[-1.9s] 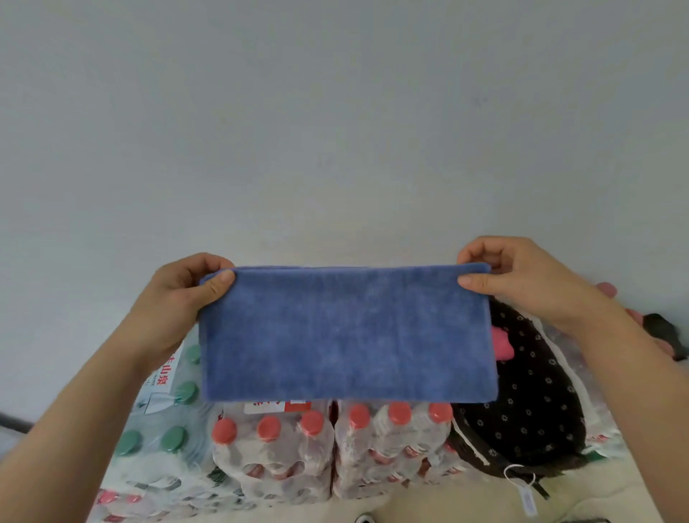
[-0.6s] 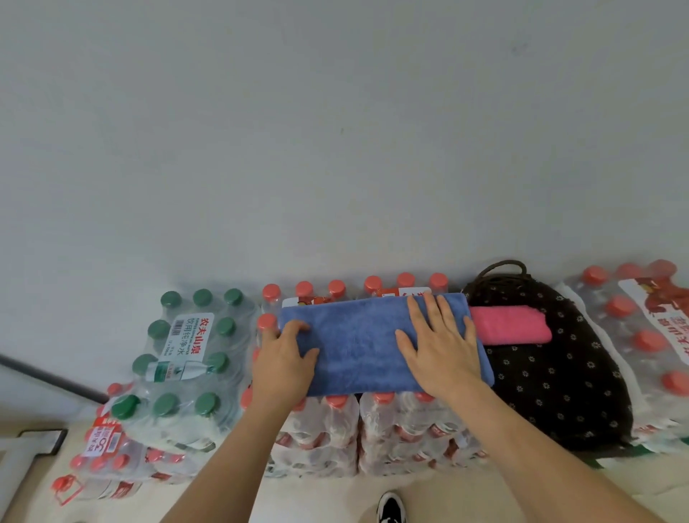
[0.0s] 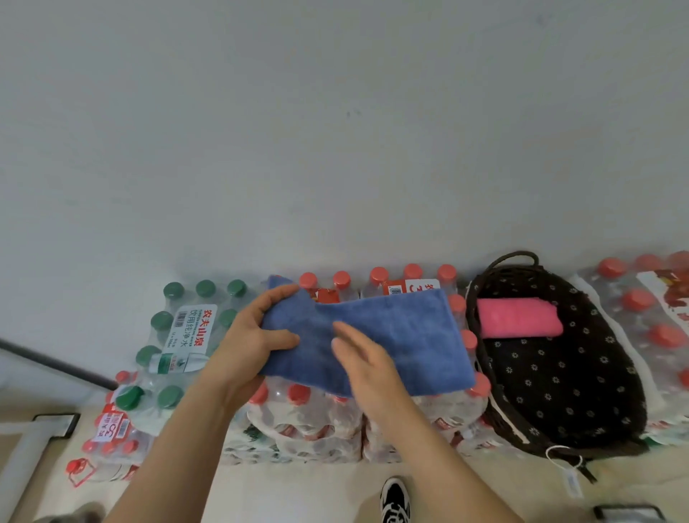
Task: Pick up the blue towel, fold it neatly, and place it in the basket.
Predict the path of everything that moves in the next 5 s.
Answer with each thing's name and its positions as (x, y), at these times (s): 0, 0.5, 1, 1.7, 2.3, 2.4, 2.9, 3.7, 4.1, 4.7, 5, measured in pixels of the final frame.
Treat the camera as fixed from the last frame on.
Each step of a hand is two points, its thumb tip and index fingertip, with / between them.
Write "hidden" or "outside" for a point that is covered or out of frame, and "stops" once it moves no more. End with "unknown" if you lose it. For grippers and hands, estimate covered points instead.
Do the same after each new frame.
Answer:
blue towel: (366, 341) (399, 331) (400, 338) (401, 340) (412, 339) (418, 332) (408, 331) (407, 329) (411, 321) (411, 318) (416, 304)
left hand: (300, 343)/(301, 289) (400, 378)/(405, 324) (378, 403)/(407, 351) (405, 402)/(429, 343) (415, 388)/(413, 320) (395, 335)/(394, 267) (389, 353)/(396, 331) (379, 314)/(376, 303) (382, 299)/(377, 276) (383, 330)/(407, 301) (378, 287)/(386, 271)
right hand: (334, 339)/(329, 326) (413, 333)/(416, 330) (430, 329)/(428, 318) (443, 325)/(467, 299) (421, 339)/(425, 329) (423, 327)/(422, 306) (436, 360)/(425, 353) (434, 318)/(430, 306) (436, 305)/(446, 297) (428, 303)/(425, 296) (445, 303)/(448, 289)

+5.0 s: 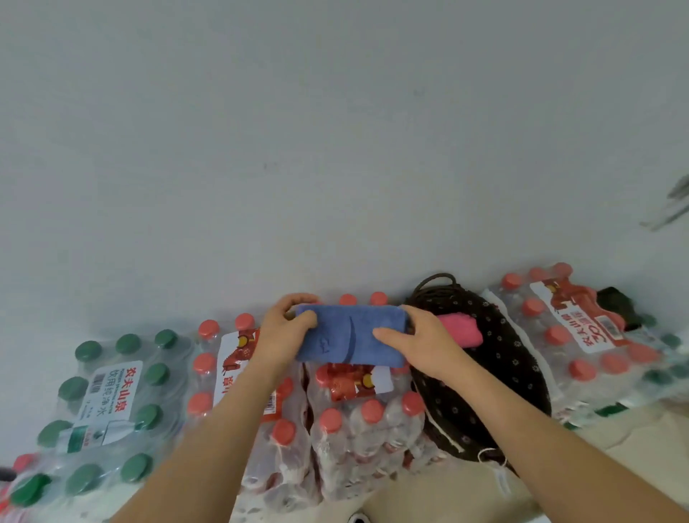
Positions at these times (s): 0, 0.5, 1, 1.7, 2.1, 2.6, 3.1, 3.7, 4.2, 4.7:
blue towel: (351, 334) (382, 418) (487, 371) (470, 364) (467, 363) (464, 361) (462, 369) (463, 368) (468, 365) (462, 366)
left hand: (313, 322)/(320, 305) (361, 407)/(356, 384) (453, 373)/(453, 332) (449, 374)/(451, 355) (452, 372)/(448, 360) (454, 372)/(447, 358) (431, 346)/(439, 320) (430, 334)/(436, 309) (458, 390)/(476, 364) (443, 396)/(451, 375)
right hand: (376, 331)/(378, 317) (435, 380)/(418, 379) (504, 370)/(498, 368) (476, 372)/(473, 372) (475, 361)/(485, 372) (470, 376)/(473, 362) (487, 371)/(486, 357) (541, 427)/(530, 387) (524, 419)/(525, 384) (518, 415)/(517, 375)

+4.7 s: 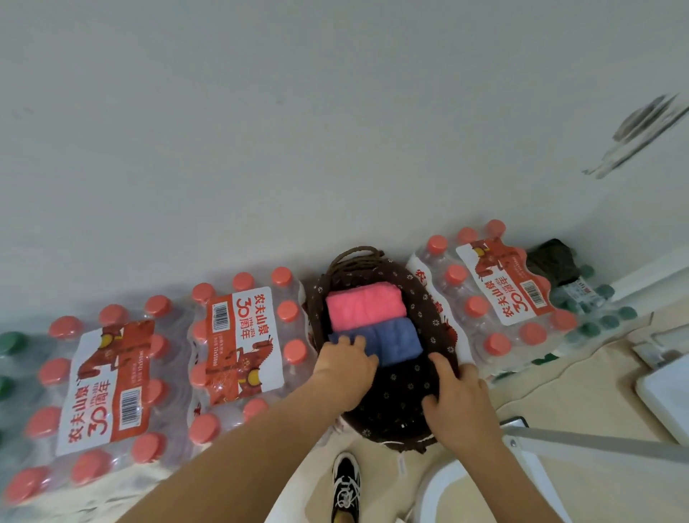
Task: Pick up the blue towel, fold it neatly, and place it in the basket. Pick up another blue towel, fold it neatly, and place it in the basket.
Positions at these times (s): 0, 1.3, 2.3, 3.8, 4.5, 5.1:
left hand: (356, 377)/(368, 352) outside unknown
right hand: (429, 393)/(434, 350) outside unknown

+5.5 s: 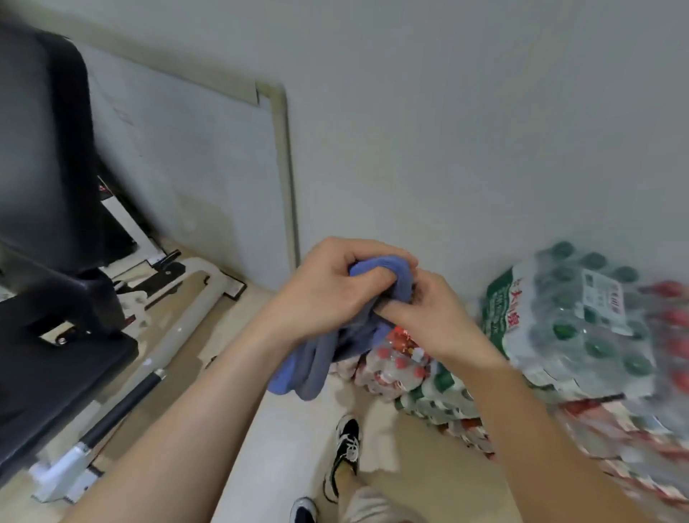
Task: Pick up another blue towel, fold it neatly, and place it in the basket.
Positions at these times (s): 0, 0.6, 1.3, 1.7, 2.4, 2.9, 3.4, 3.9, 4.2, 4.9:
blue towel: (350, 329) outside outside outside outside outside outside outside outside outside
left hand: (384, 269)/(410, 275) outside (687, 372)/(656, 354) outside outside outside outside outside (610, 295)/(586, 268) (604, 315)/(636, 289)
right hand: (379, 307)/(367, 294) outside outside outside outside outside outside outside outside (678, 309)/(673, 306)

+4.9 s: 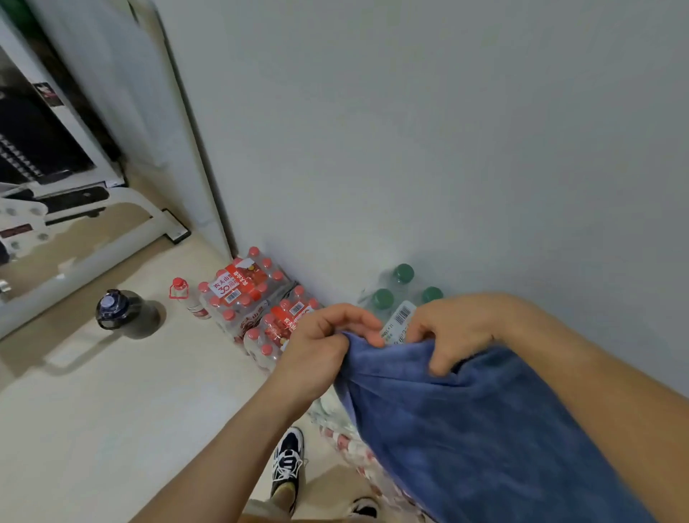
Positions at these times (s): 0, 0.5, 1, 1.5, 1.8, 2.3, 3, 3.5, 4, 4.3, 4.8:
blue towel: (495, 442) (468, 403) (424, 398) (456, 415) (497, 434) (497, 434) (537, 482) (533, 482) (525, 475) (470, 431) (413, 399)
left hand: (337, 351)/(378, 332) (361, 336)/(362, 341) (317, 329)/(324, 307) (361, 305)/(365, 287) (358, 303)/(380, 294) outside outside outside outside (528, 469)/(548, 479) (336, 334)/(353, 336)
right hand: (438, 372)/(433, 367) (446, 247)/(443, 244) (403, 265)/(390, 240) (402, 290)/(409, 268) (442, 303)/(446, 286) outside outside outside outside (582, 365)/(593, 387) (426, 261)/(425, 280)

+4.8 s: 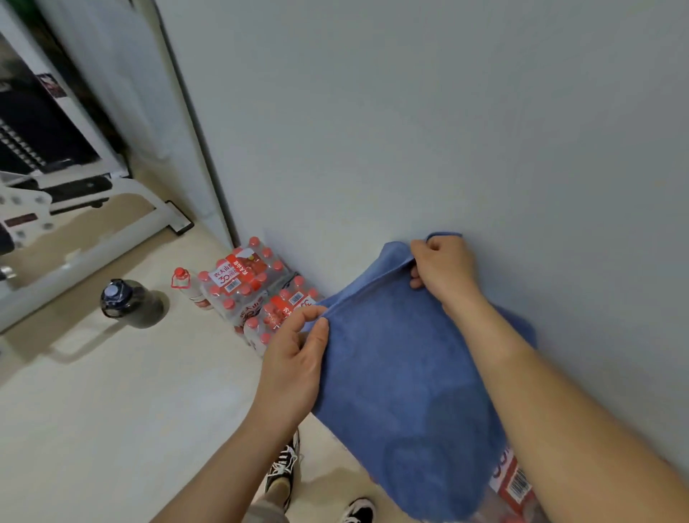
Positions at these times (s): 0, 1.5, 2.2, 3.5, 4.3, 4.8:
blue towel: (404, 383) (394, 362) (392, 362) (392, 355) (394, 356) (397, 356)
left hand: (324, 315)/(340, 316) (389, 281)/(391, 260) (377, 260)/(386, 254) (373, 236)/(392, 230) (391, 241)/(395, 244) (391, 239)/(400, 239)
right hand: (419, 245)/(417, 264) (507, 380)/(481, 353) (506, 337)/(521, 346) (411, 245)/(412, 238) (404, 233)/(402, 233) (404, 233)/(406, 232)

